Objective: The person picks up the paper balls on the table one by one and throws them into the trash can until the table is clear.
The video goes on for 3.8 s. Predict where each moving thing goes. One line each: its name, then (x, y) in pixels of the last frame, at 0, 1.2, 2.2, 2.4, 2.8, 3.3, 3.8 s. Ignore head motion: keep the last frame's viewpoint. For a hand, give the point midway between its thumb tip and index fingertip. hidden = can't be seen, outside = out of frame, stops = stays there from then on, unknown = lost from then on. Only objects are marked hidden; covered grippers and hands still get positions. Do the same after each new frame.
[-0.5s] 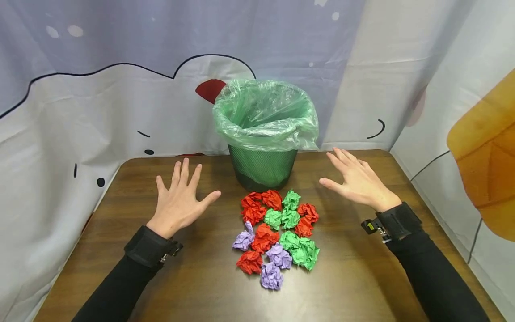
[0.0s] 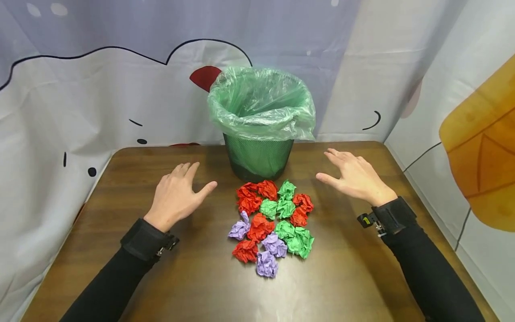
purple crumpled paper ball: (240, 228) (242, 225) (236, 212) (233, 203) (228, 172) (223, 119) (231, 83)
left hand: (205, 172) (239, 219) (233, 212) (230, 204) (224, 173) (221, 122) (226, 88)
right hand: (317, 164) (311, 188) (313, 194) (313, 194) (313, 195) (315, 197) (317, 197)

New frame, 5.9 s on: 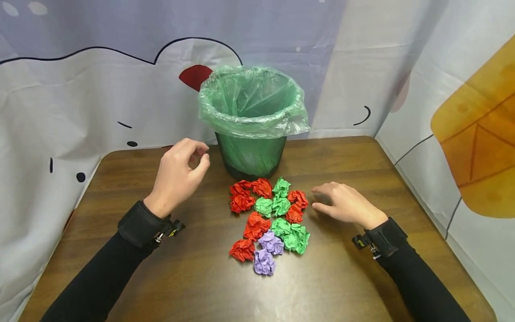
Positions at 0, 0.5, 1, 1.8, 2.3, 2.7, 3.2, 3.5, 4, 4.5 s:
red crumpled paper ball: (298, 199) (298, 199) (298, 199) (299, 198) (302, 191) (308, 172) (316, 148) (319, 136) (313, 101) (294, 80)
left hand: (205, 154) (208, 176) (215, 189) (216, 192) (217, 192) (217, 192) (215, 195) stops
right hand: (309, 198) (305, 197) (300, 196) (294, 198) (298, 191) (305, 175) (313, 152) (316, 139) (310, 106) (291, 85)

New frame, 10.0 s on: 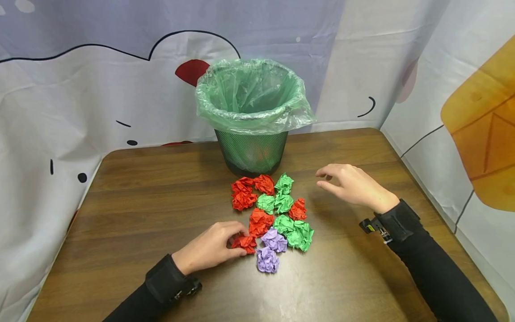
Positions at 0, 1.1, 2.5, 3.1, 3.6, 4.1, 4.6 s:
red crumpled paper ball: (245, 243) (226, 196) (200, 86) (202, 59) (217, 64) hidden hidden
left hand: (246, 243) (229, 196) (200, 84) (204, 58) (220, 65) (226, 74) (210, 94)
right hand: (313, 180) (314, 184) (314, 187) stops

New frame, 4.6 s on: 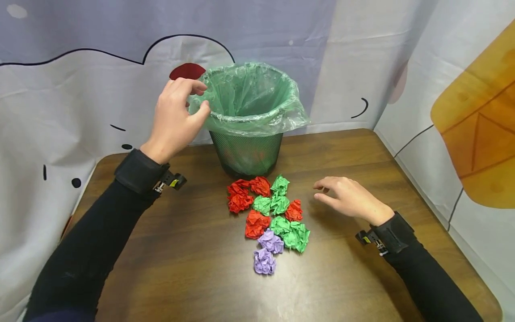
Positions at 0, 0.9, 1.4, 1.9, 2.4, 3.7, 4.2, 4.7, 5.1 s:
green crumpled paper ball: (297, 237) (297, 237) (297, 237) (297, 237) (297, 237) (294, 234) (294, 236) (298, 229) (301, 223)
left hand: (204, 97) (194, 137) (196, 161) (201, 172) (204, 177) (207, 183) (208, 185) stops
right hand: (310, 192) (309, 196) (308, 199) (305, 203) (294, 218) (285, 230) (283, 234) (288, 224) (294, 222)

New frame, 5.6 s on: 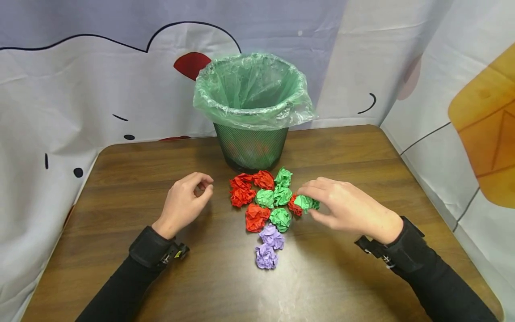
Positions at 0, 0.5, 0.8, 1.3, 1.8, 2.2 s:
green crumpled paper ball: (307, 202) (309, 176) (307, 149) (303, 106) (300, 81) (291, 69)
left hand: (209, 184) (211, 186) (212, 187) (211, 188) (215, 194) (218, 197)
right hand: (300, 203) (303, 178) (302, 150) (297, 107) (294, 83) (285, 73)

